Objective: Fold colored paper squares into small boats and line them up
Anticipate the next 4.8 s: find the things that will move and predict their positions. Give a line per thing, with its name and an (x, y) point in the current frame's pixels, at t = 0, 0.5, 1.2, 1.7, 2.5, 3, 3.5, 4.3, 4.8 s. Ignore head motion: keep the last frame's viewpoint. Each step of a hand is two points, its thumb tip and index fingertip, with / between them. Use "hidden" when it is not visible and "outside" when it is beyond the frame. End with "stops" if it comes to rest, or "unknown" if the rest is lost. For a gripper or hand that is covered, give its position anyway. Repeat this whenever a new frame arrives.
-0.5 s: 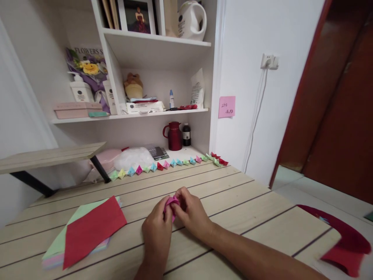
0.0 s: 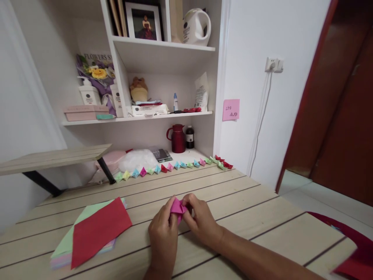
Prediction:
left hand: (170, 211)/(175, 198) (173, 210)/(171, 202) (172, 208)/(170, 201) (174, 210)/(174, 202) (170, 208)/(170, 201) (178, 206)/(176, 201) (182, 206)/(179, 194) (181, 206)/(179, 201) (180, 209)/(179, 210)
right hand: (186, 212)/(183, 209) (185, 207)/(179, 199) (187, 204)/(183, 195) (187, 208)/(173, 195) (186, 204)/(184, 207) (182, 205)/(179, 205) (185, 209)/(180, 203) (186, 205)/(186, 208) (187, 207)/(180, 199)

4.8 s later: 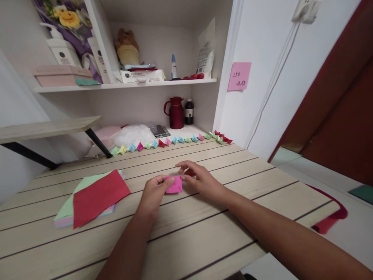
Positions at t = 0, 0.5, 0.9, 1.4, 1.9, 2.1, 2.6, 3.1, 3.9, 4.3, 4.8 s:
folded magenta paper: (174, 184) (174, 193) (178, 177) (179, 178) (177, 179) (170, 191) (182, 220) (186, 217) (187, 220) stops
left hand: (176, 178)/(176, 179) (179, 180)/(180, 185) (168, 171)/(173, 180) (184, 185)/(183, 182) (179, 184)/(180, 185) (163, 187)/(166, 182) (164, 227)/(171, 215) (177, 228)/(183, 225) (181, 230)/(184, 225) (178, 220)/(182, 219) (177, 219)/(179, 223)
right hand: (183, 177)/(177, 170) (181, 186)/(170, 188) (179, 174)/(182, 178) (180, 176)/(184, 180) (179, 178)/(182, 180) (176, 192)/(175, 193) (190, 231)/(187, 231) (194, 229)/(188, 217) (195, 229)/(190, 222) (190, 214)/(191, 218) (190, 211)/(193, 212)

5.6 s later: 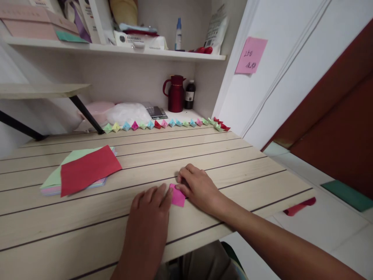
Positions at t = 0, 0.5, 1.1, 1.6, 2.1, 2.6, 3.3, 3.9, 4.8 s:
folded magenta paper: (177, 195) (174, 195) (184, 242) (194, 218) (176, 194) (160, 188) (157, 185) (162, 182) (160, 183)
left hand: (161, 206)/(173, 193) (165, 217)/(175, 195) (161, 239)/(163, 217) (186, 223)/(182, 208) (172, 185)/(172, 192) (159, 179)/(159, 184) (155, 190)/(150, 188) (156, 185)/(155, 192) (153, 183)/(149, 183)
right hand: (179, 185)/(180, 183) (175, 236)/(171, 195) (189, 248)/(180, 241) (189, 224)/(198, 225) (192, 191)/(184, 183) (171, 187)/(162, 184) (166, 185)/(163, 186) (166, 184)/(167, 184) (164, 180)/(161, 178)

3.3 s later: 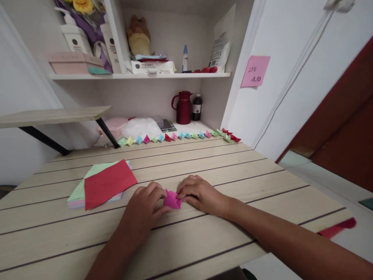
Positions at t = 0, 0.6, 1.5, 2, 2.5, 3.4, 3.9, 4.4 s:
folded magenta paper: (173, 200) (177, 198) (174, 198) (174, 196) (173, 196) (170, 195) (169, 178) (187, 171)
left hand: (171, 206)/(166, 203) (172, 200)/(170, 207) (168, 198)/(164, 198) (165, 197)/(164, 193) (167, 197)/(165, 196) (165, 199)/(166, 193) (169, 194)/(163, 174) (183, 171)/(176, 150)
right hand: (182, 201)/(178, 202) (181, 200)/(182, 199) (179, 195)/(175, 193) (181, 195)/(175, 191) (175, 194)/(181, 192) (174, 201)/(170, 187) (171, 177)/(175, 181) (190, 168)/(184, 170)

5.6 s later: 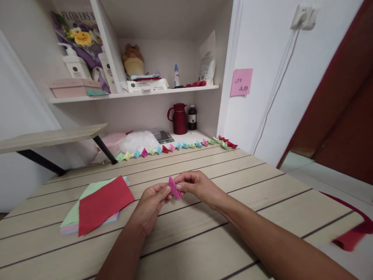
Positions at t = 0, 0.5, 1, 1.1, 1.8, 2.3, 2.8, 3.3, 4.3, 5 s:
left hand: (171, 186)/(175, 188) (173, 187)/(177, 189) (175, 189)/(175, 192) (175, 190)/(176, 192) (174, 188)/(177, 191) (177, 189)/(179, 191) (178, 186)/(179, 188) (174, 184)/(175, 179) (177, 188)/(174, 188) (173, 185)/(174, 186)
right hand: (175, 188)/(172, 185) (177, 185)/(170, 185) (177, 191)/(170, 186) (177, 190)/(170, 187) (176, 185)/(170, 187) (177, 186)/(171, 187) (178, 191)/(171, 183) (178, 182)/(178, 183) (177, 188)/(172, 179) (171, 191)/(177, 194)

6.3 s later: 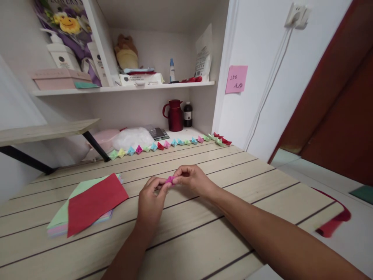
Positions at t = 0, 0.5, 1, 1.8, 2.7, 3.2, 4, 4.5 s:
folded magenta paper: (170, 180) (171, 182) (170, 187) (170, 188) (172, 190) (171, 187) stops
left hand: (170, 184)/(172, 185) (168, 183)/(167, 176) (169, 184)/(171, 183) (166, 185)/(170, 184) (167, 187)/(170, 189) stops
right hand: (172, 181)/(174, 182) (175, 182)/(174, 183) (172, 184)/(173, 187) (172, 187)/(172, 184) (176, 183)/(175, 187) (171, 188)/(169, 180) (170, 187)/(165, 181) (173, 183)/(171, 185)

